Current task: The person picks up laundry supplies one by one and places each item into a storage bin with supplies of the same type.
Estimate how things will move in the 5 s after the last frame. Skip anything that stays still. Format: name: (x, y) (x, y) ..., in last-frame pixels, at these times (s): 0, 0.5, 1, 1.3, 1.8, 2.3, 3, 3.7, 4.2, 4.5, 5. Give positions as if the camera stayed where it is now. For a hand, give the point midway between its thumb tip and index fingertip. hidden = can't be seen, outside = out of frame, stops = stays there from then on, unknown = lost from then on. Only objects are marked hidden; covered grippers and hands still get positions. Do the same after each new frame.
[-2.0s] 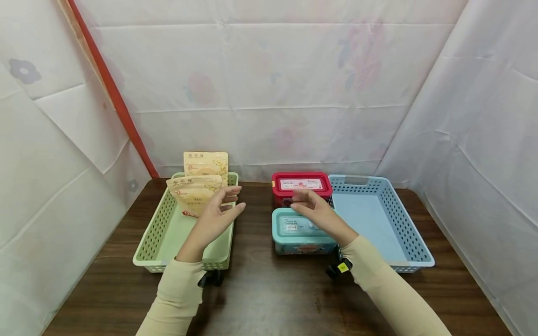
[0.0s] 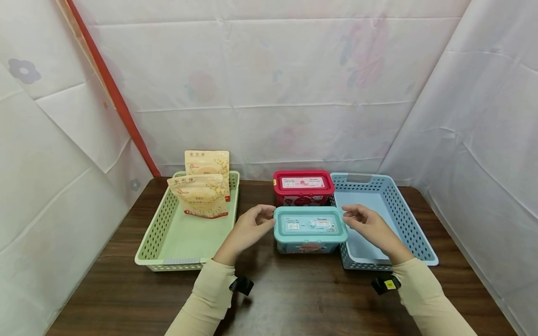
teal laundry pod box: (310, 230) (309, 229) (309, 230) (310, 230) (303, 229) (297, 229) stops
right hand: (336, 214) (334, 217) (334, 217) (334, 217) (327, 218) (321, 217) (317, 217) stops

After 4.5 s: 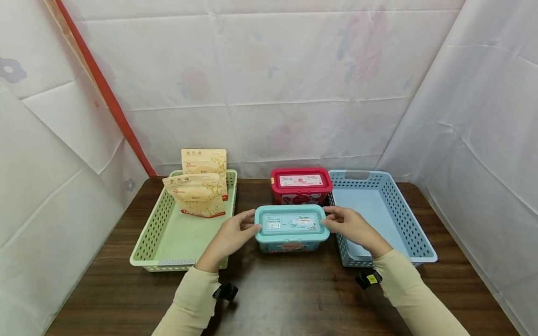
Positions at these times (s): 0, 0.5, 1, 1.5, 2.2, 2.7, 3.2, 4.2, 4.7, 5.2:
teal laundry pod box: (292, 228) (292, 228) (291, 228) (292, 228) (292, 218) (301, 207) (310, 203) (352, 195) (366, 194) (377, 187)
left hand: (251, 218) (252, 219) (252, 218) (251, 218) (250, 208) (252, 198) (262, 195) (304, 187) (320, 185) (332, 178)
right hand: (316, 215) (315, 214) (315, 213) (315, 213) (320, 207) (332, 197) (342, 195) (385, 192) unknown

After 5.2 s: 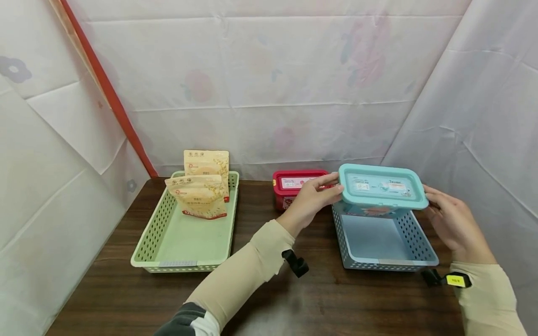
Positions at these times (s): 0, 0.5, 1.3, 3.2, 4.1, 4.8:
teal laundry pod box: (380, 190) (384, 184) (378, 188) (372, 197) stops

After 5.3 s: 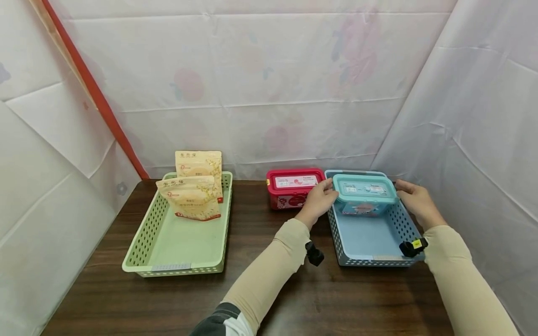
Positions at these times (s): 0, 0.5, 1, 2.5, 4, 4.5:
left hand: (329, 185) (325, 177) (313, 173) (265, 167) (262, 175) (260, 178)
right hand: (392, 185) (381, 179) (360, 175) (316, 170) (314, 174) (313, 177)

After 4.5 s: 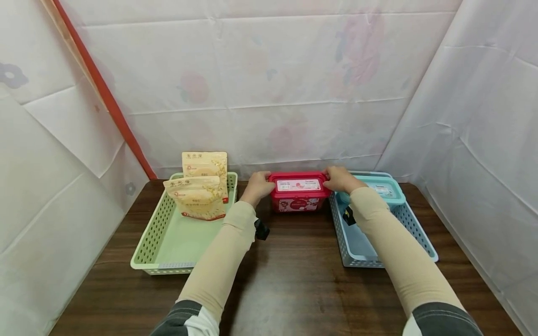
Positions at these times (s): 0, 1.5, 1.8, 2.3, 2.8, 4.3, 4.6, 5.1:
red laundry pod box: (299, 191) (286, 211) (285, 214) (285, 215) (285, 215) (284, 215) stops
left hand: (265, 178) (250, 199) (249, 202) (248, 204) (248, 204) (248, 208) (246, 208) (247, 202)
right hand: (317, 178) (306, 199) (305, 202) (305, 203) (305, 205) (307, 205) stops

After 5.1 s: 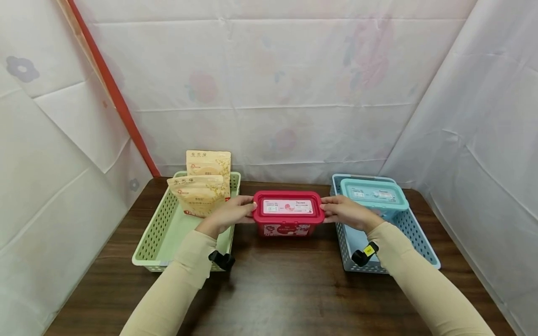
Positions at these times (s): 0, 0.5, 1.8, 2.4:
red laundry pod box: (288, 213) (289, 206) (302, 198) (320, 197)
left hand: (250, 203) (249, 194) (258, 184) (275, 183)
right hand: (311, 205) (316, 197) (332, 188) (350, 189)

